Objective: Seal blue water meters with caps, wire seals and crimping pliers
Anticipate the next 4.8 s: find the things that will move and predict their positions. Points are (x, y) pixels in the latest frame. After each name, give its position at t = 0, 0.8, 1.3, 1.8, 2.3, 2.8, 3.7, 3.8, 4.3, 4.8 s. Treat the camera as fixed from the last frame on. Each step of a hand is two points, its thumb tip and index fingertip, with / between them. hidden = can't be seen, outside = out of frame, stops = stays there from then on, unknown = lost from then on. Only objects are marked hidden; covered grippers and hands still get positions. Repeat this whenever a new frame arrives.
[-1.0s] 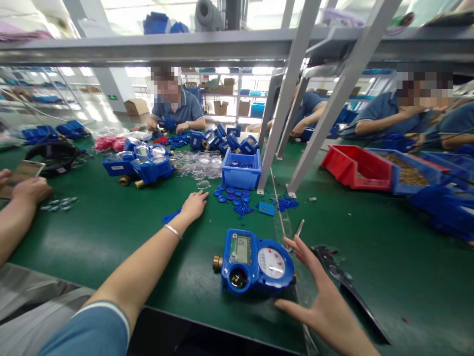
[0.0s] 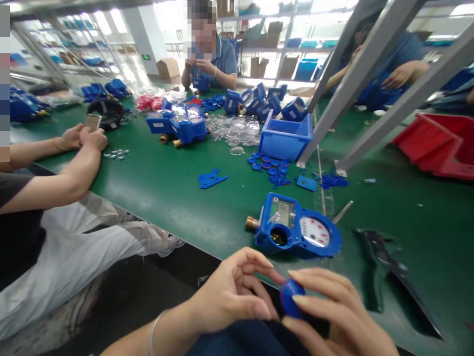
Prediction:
round blue cap: (293, 299) (277, 239) (277, 236) (275, 235) (276, 235) (277, 235) (282, 237) stops
left hand: (270, 320)/(266, 272) (272, 230)/(273, 208) (272, 225)/(280, 212) (273, 226)/(279, 212) (275, 230)/(278, 210) (277, 233)/(279, 211) (270, 218)/(280, 215) (267, 215)/(279, 216) (266, 215)/(278, 213) (271, 216)/(281, 214)
right hand: (288, 314)/(291, 299) (280, 246)/(278, 234) (283, 250)/(279, 236) (285, 251)/(283, 235) (283, 250)/(287, 233) (281, 250)/(289, 228) (280, 251)/(296, 239) (281, 251)/(296, 242) (282, 248)/(301, 235) (280, 249)/(300, 236)

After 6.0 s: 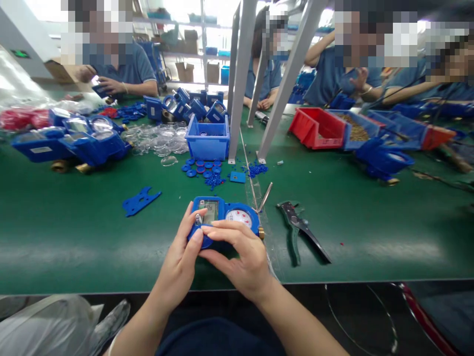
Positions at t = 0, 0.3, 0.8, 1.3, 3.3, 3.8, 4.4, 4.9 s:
blue water meter: (224, 221) (225, 226) (224, 224) (216, 220) hidden (221, 224) (226, 231) (225, 227)
round blue cap: (202, 237) (202, 240) (209, 242) (210, 242) hidden (209, 242) (211, 251) (213, 246)
metal hex key: (264, 198) (263, 205) (256, 173) (215, 233) hidden (225, 208) (220, 221) (262, 185)
left hand: (201, 227)/(203, 210) (210, 242)/(207, 215) (226, 248)/(212, 226) (226, 252)/(215, 224) unknown
right hand: (205, 255)/(214, 236) (266, 201)/(257, 198) (259, 185)/(250, 171) (211, 239)/(210, 235) (116, 210)/(127, 214) (224, 173)/(219, 179) (214, 167)/(204, 165) (258, 156)/(250, 157)

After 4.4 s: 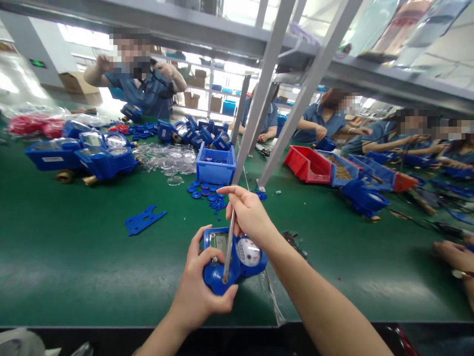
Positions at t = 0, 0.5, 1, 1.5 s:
round blue cap: (220, 277) (222, 271) (223, 268) (223, 265)
metal hex key: (230, 245) (264, 211) hidden hidden
right hand: (227, 193)/(217, 190) (262, 185)/(254, 184) (230, 199)/(230, 200) (231, 198)/(230, 199)

